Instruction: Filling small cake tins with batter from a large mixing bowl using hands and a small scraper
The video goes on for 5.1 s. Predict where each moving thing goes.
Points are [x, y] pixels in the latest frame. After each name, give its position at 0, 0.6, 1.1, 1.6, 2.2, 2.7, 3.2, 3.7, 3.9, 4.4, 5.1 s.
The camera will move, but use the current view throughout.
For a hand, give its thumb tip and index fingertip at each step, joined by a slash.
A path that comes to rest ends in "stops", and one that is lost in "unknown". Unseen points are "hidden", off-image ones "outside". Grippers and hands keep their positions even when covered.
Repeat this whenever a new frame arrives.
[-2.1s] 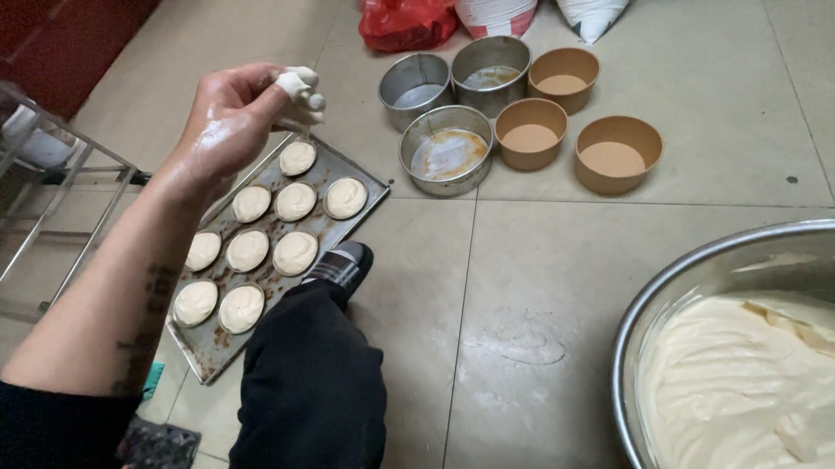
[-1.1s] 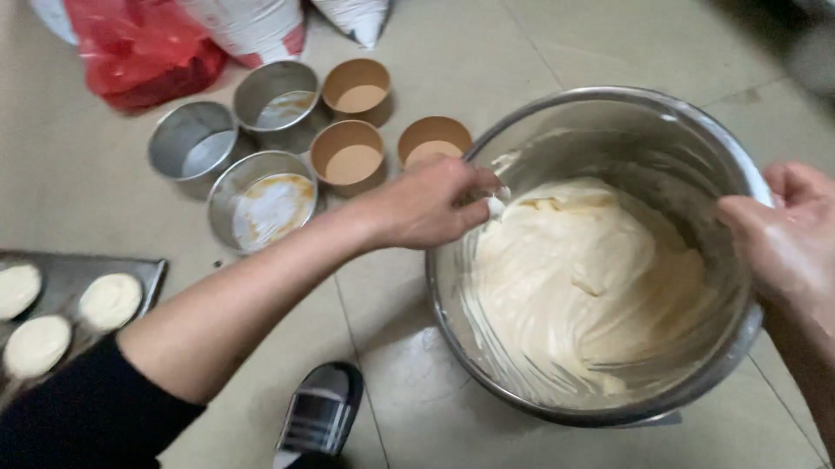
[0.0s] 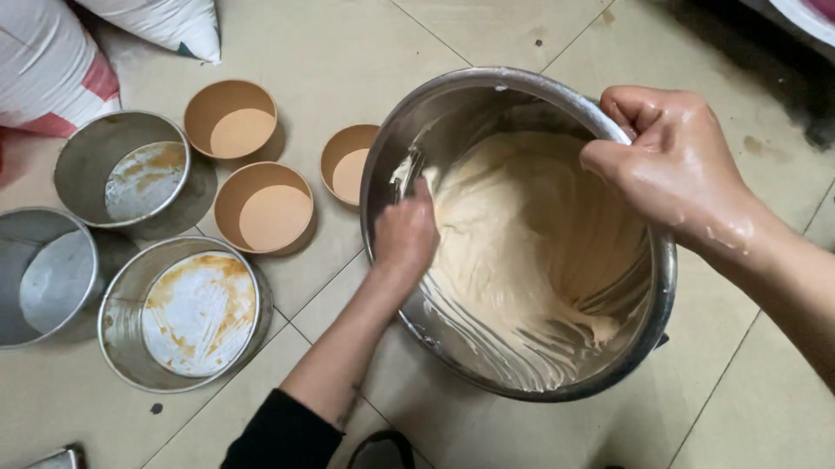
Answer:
large steel mixing bowl: [518, 234] [523, 236] [513, 240] [471, 237] [484, 240] [460, 244] [436, 249] [413, 259] [440, 248] [442, 236] [361, 315]
small flat dough scraper: [425, 186] [487, 278] [404, 209] [542, 281] [294, 271] [131, 310] [74, 277] [411, 248] [408, 245] [402, 238] [399, 328]
left hand: [425, 210]/[414, 190] [467, 267]/[478, 258] [377, 227]/[377, 204] [512, 268]/[531, 245] [273, 292]/[277, 249] [124, 349]/[121, 311] [78, 316]/[66, 290] [384, 270]/[401, 248] [444, 231]/[461, 215] [373, 264]/[387, 239] [372, 331]/[395, 289]
right hand: [600, 154]/[621, 170] [563, 156]/[579, 171] [553, 160]/[555, 176] [527, 164]/[549, 176] [589, 123]/[606, 133] unknown

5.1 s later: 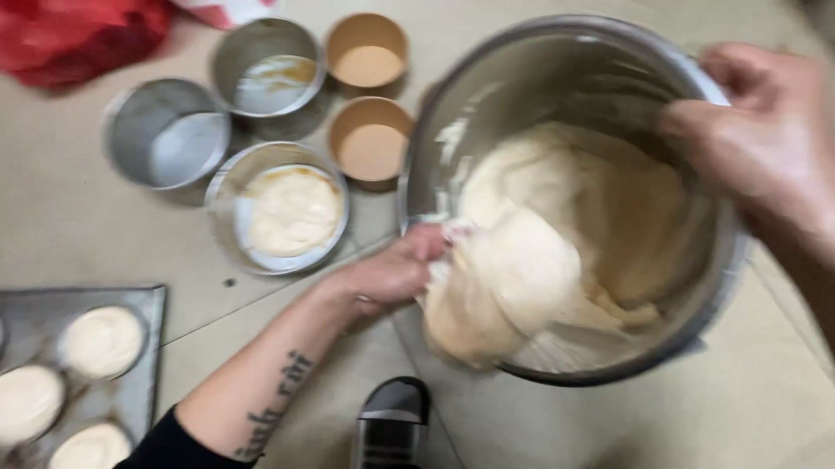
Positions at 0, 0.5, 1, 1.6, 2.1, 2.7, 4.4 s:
large steel mixing bowl: [575, 199] [586, 210] [596, 219] [556, 230] [567, 227] [555, 218] [590, 221]
small flat dough scraper: [489, 287] [261, 199] [214, 198] [462, 162] [532, 291] [545, 289] [178, 170]
left hand: [464, 280]/[497, 250] [232, 234]/[235, 204] [196, 229]/[193, 205] [451, 190]/[458, 175] [519, 267]/[517, 267] [523, 277]/[544, 255] [177, 204]/[162, 172]

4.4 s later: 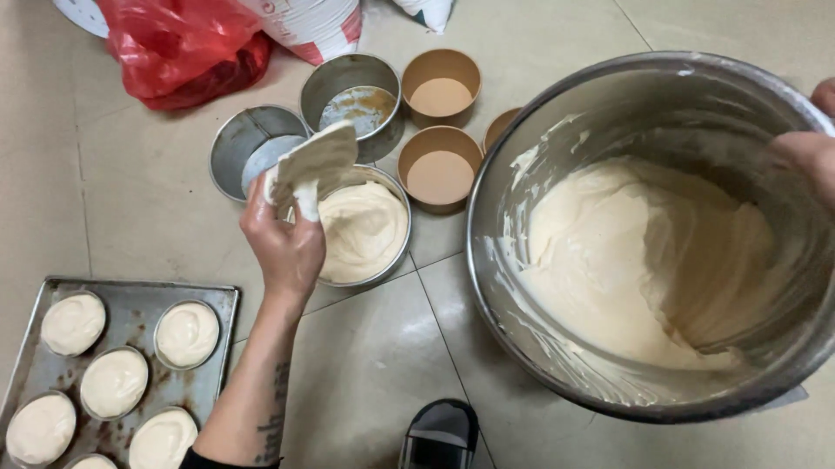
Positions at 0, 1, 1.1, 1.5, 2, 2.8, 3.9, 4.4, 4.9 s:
large steel mixing bowl: [665, 236] [648, 234] [647, 232] [649, 233] [650, 236] [638, 234] hidden hidden [649, 233]
small flat dough scraper: [316, 162] [626, 236] [604, 304] [589, 244] [602, 314] [574, 277] outside [331, 55] [382, 39]
left hand: [310, 190]/[304, 162] [603, 214]/[590, 217] [574, 263]/[584, 269] [575, 238]/[566, 247] [578, 271]/[593, 278] [542, 274]/[569, 249] [272, 26]/outside [312, 77]/[311, 52] [379, 88]/[363, 19]
right hand: [785, 143]/[797, 116] [748, 166]/[750, 180] [750, 166]/[753, 180] [750, 167]/[743, 176] [742, 171]/[745, 184] [728, 171]/[715, 180] unknown

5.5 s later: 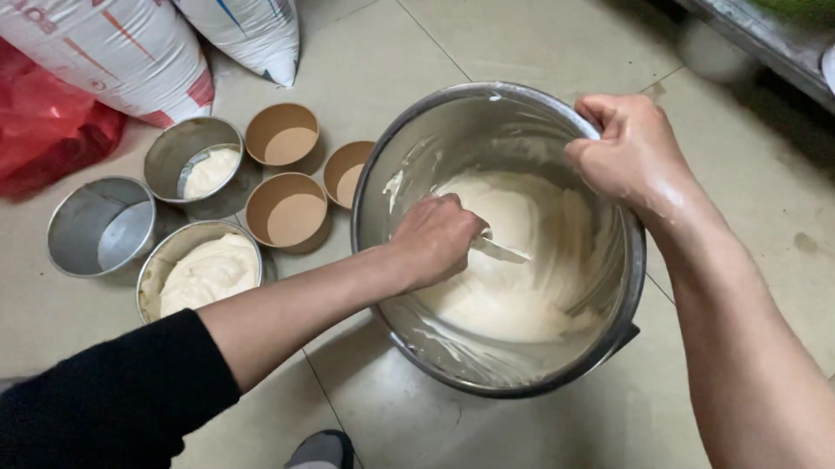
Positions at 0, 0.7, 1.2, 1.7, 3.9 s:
large steel mixing bowl: [498, 240] [514, 213] [507, 205] [498, 193] [554, 215]
small flat dough scraper: [502, 249] [514, 273] [519, 286] [506, 250] [401, 111]
left hand: [457, 236]/[481, 236] [536, 259]/[537, 256] [502, 258]/[514, 260] [475, 263]/[501, 242] [372, 145]/[376, 108]
right hand: [590, 156]/[563, 146] [578, 145]/[574, 154] [572, 143]/[573, 150] [562, 143]/[570, 148] [620, 129]/[636, 121]

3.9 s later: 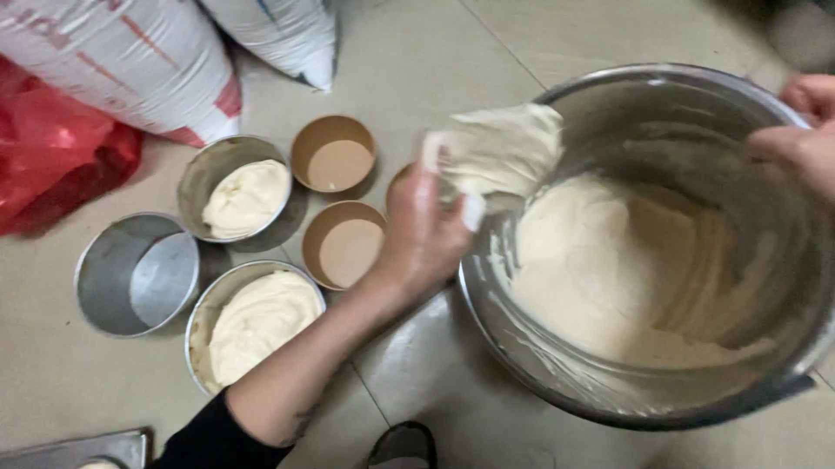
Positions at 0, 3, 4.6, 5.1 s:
small flat dough scraper: [502, 150] [180, 144] hidden [230, 165]
left hand: [464, 190]/[472, 147] [194, 178]/[166, 153] [290, 208]/[294, 190] [206, 154]/[218, 153]

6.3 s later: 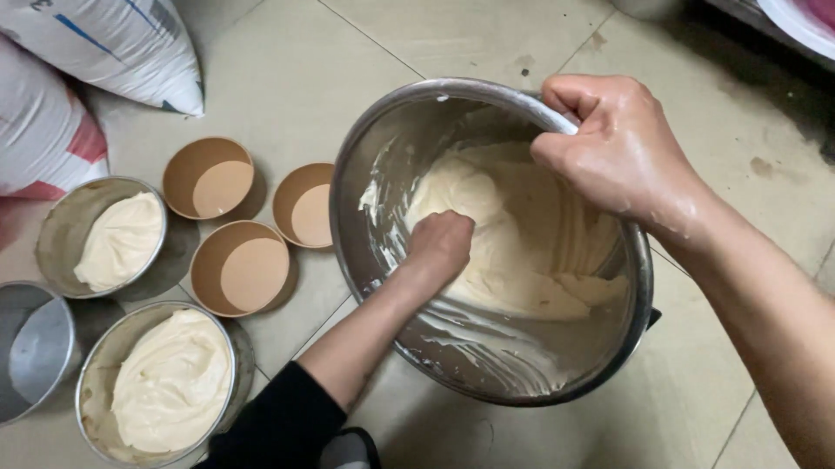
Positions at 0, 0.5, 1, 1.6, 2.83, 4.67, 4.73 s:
large steel mixing bowl: [491, 242] [490, 243] [485, 245] [476, 244] [487, 240] [516, 200] [500, 205]
small flat dough scraper: [412, 253] [489, 294] [463, 209] [551, 293] [467, 213] [181, 203] [243, 193]
left hand: [444, 236]/[459, 234] [475, 256]/[479, 257] [427, 224]/[438, 199] [527, 285]/[534, 264] [429, 239]/[441, 207] [184, 247]/[176, 225] [231, 233]/[215, 211]
right hand: [557, 148]/[570, 156] [547, 154]/[565, 163] [539, 154]/[557, 165] [539, 156]/[548, 166] [550, 149]/[566, 159] [576, 105]/[589, 85] [555, 105]/[576, 104]

